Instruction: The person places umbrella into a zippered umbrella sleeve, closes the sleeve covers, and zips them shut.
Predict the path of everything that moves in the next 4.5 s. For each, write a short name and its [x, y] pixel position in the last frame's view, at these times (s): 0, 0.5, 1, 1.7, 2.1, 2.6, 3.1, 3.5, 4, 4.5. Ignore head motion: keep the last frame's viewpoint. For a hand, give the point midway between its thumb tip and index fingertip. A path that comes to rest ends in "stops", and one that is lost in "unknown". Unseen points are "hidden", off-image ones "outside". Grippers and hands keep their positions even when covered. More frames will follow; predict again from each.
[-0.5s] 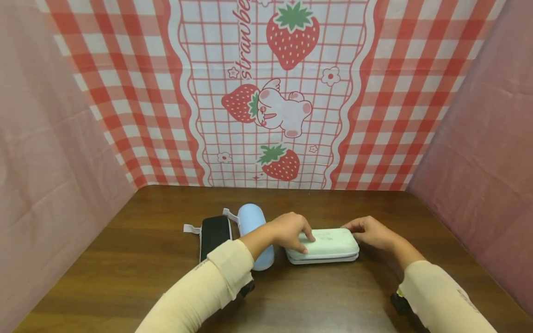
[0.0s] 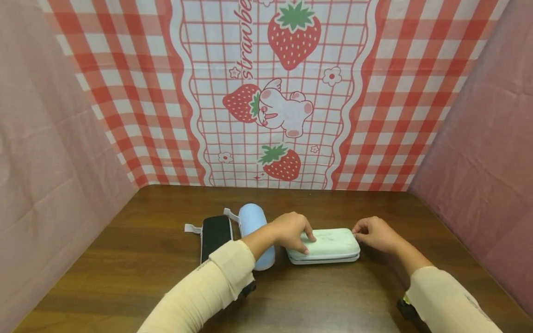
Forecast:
pale green zippered case: [323, 246] [323, 245] [322, 242] [320, 239] [320, 236] [319, 235] [318, 237] [318, 236] [317, 234] [312, 234]
left hand: [316, 246] [318, 246] [319, 243] [320, 240] [323, 240] [323, 241] [329, 242] [331, 248] [338, 246] [336, 245]
right hand: [357, 236] [363, 241] [364, 243] [353, 244] [339, 248] [334, 254] [340, 253] [346, 248] [351, 256] [343, 262]

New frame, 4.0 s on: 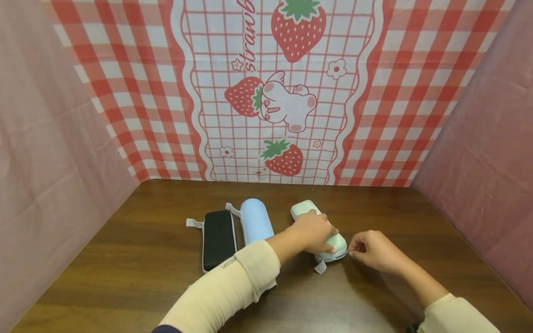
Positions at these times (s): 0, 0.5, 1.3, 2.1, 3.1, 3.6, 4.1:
pale green zippered case: [319, 230] [315, 230] [314, 235] [309, 233] [305, 233] [290, 229] hidden
left hand: [341, 242] [339, 241] [315, 231] [319, 232] [311, 238] [307, 231] unknown
right hand: [353, 253] [346, 258] [351, 249] [346, 248] [348, 236] [345, 238] unknown

